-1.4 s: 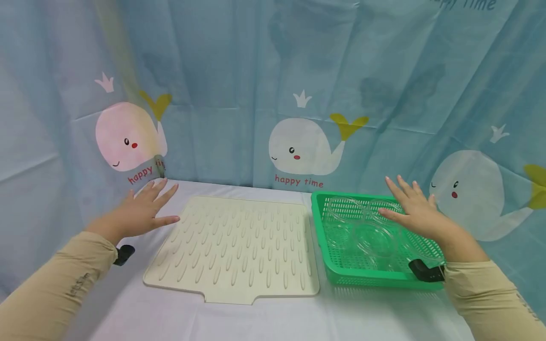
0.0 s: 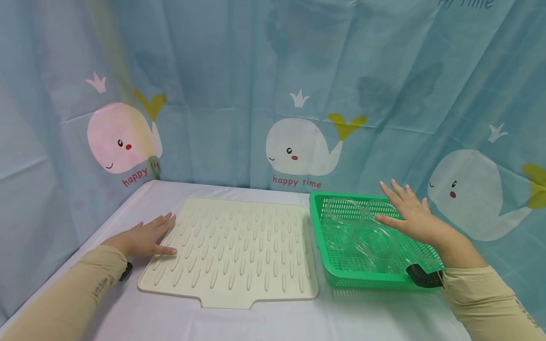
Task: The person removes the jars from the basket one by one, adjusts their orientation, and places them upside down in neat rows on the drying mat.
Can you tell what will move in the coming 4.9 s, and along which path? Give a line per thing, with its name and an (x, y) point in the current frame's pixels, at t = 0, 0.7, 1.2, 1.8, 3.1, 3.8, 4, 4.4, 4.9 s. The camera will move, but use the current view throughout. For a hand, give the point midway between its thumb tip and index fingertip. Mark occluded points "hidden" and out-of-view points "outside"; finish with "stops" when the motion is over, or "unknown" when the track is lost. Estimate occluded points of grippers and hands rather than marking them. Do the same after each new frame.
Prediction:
clear plastic jar: (370, 249) (370, 249) (370, 249) (370, 249) (358, 249) (350, 249) stops
right hand: (378, 201) (377, 200) (380, 205) (381, 225) (362, 242) (353, 246) (355, 244) (353, 240) (351, 242)

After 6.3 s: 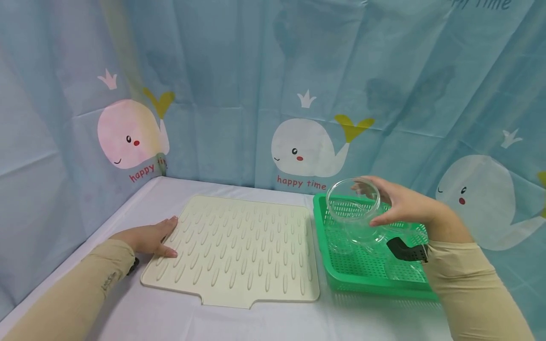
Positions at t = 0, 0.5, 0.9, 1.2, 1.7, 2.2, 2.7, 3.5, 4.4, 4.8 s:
clear plastic jar: (355, 210) (341, 201) (323, 196) (311, 195) (292, 208) (287, 217) (287, 216) (285, 184) (288, 187) (286, 183)
left hand: (168, 238) (176, 210) (204, 184) (232, 185) (271, 201) (279, 212) (279, 211) (256, 184) stops
right hand: (357, 202) (342, 193) (322, 187) (309, 188) (288, 204) (282, 212) (283, 211) (313, 191) (306, 187) (308, 179)

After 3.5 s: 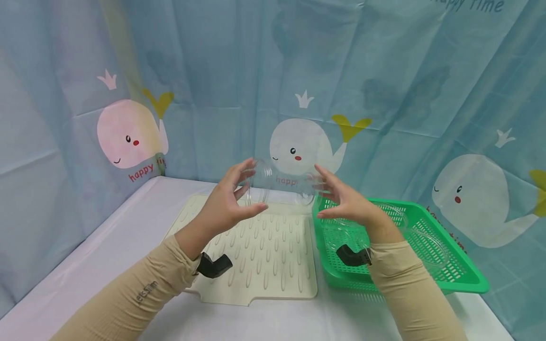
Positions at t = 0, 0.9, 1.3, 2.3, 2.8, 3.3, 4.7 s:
left hand: (254, 183) (253, 184) (252, 183) (244, 187) (213, 183) (189, 195) (179, 235)
right hand: (310, 190) (304, 186) (306, 178) (308, 177) (306, 175) (306, 176) (299, 174)

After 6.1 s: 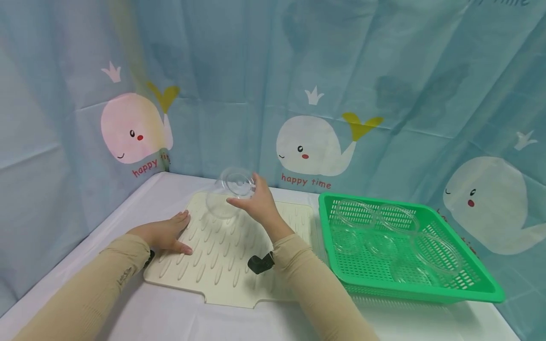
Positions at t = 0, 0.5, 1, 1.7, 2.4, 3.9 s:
clear plastic jar: (229, 193) (225, 202) stops
right hand: (235, 186) (227, 193) (222, 191) (234, 172) (292, 151) (365, 200)

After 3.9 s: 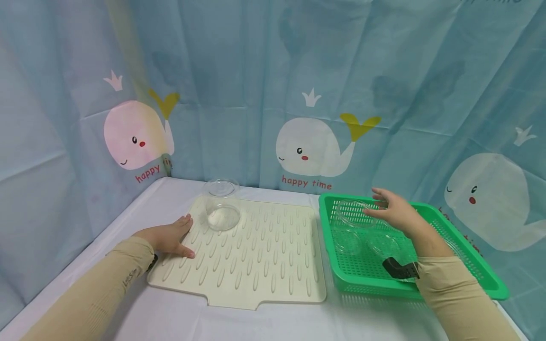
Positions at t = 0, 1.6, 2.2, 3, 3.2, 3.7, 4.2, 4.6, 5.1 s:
clear plastic jar: (350, 227) (350, 227) (349, 227) (349, 220) (349, 220) (349, 218) (350, 217) (353, 204) (335, 193)
right hand: (364, 199) (356, 211) (354, 220) (354, 214) (353, 211) (350, 212) (350, 210) (353, 199) (335, 190)

